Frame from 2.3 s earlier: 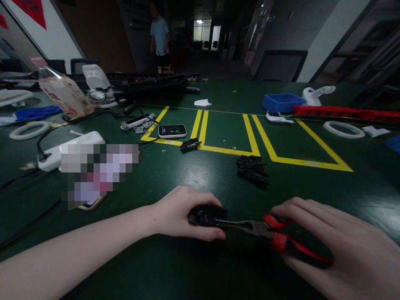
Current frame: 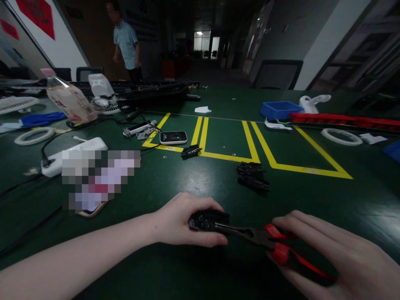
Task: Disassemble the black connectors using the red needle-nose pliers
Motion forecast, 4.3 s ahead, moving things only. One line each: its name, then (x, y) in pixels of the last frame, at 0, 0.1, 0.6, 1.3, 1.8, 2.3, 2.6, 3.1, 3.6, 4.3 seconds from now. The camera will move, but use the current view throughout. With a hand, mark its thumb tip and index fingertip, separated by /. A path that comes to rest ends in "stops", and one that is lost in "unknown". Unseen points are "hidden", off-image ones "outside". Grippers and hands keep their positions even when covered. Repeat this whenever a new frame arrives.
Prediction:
red and black needle-nose pliers: (273, 242) (274, 242) (268, 243) (268, 241) (265, 240) (263, 242) (265, 241) (264, 240) (266, 239) (270, 239)

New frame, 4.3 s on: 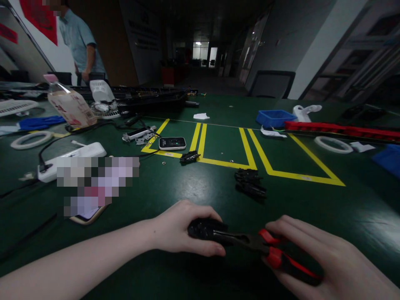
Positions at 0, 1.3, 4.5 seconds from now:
right hand: (276, 254)/(259, 235) (271, 254)/(256, 222) unknown

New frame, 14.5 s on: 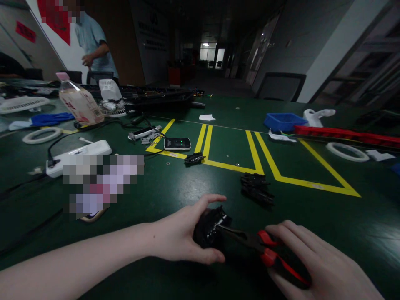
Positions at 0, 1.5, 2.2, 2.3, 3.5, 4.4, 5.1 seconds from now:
red and black needle-nose pliers: hidden (274, 248) (269, 258) (267, 259) (270, 262) stops
black plastic connector: (211, 227) (205, 220) (208, 229) (209, 239) (205, 241) stops
left hand: (225, 268)/(228, 200) (222, 256)/(230, 210) (218, 259)/(229, 222) (215, 262)/(231, 231) (214, 266)/(230, 243) (224, 276)/(223, 250) (225, 281)/(224, 253)

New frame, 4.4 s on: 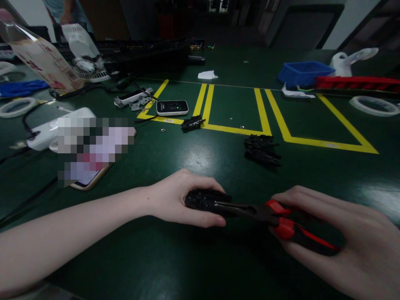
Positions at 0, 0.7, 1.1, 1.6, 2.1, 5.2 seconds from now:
red and black needle-nose pliers: (277, 218) (277, 219) (267, 215) (271, 196) (266, 192) (297, 199)
black plastic connector: (207, 201) (207, 203) (209, 199) (206, 193) (203, 189) (202, 196)
left hand: (225, 231)/(224, 209) (227, 235)/(225, 212) (229, 227)/(227, 206) (226, 217)/(223, 203) (221, 213)/(226, 199) (220, 226)/(228, 200)
right hand: (274, 228)/(265, 208) (278, 228)/(267, 209) (267, 228)/(258, 208) (272, 219)/(260, 183) (285, 248)/(259, 185) (362, 220)/(311, 164)

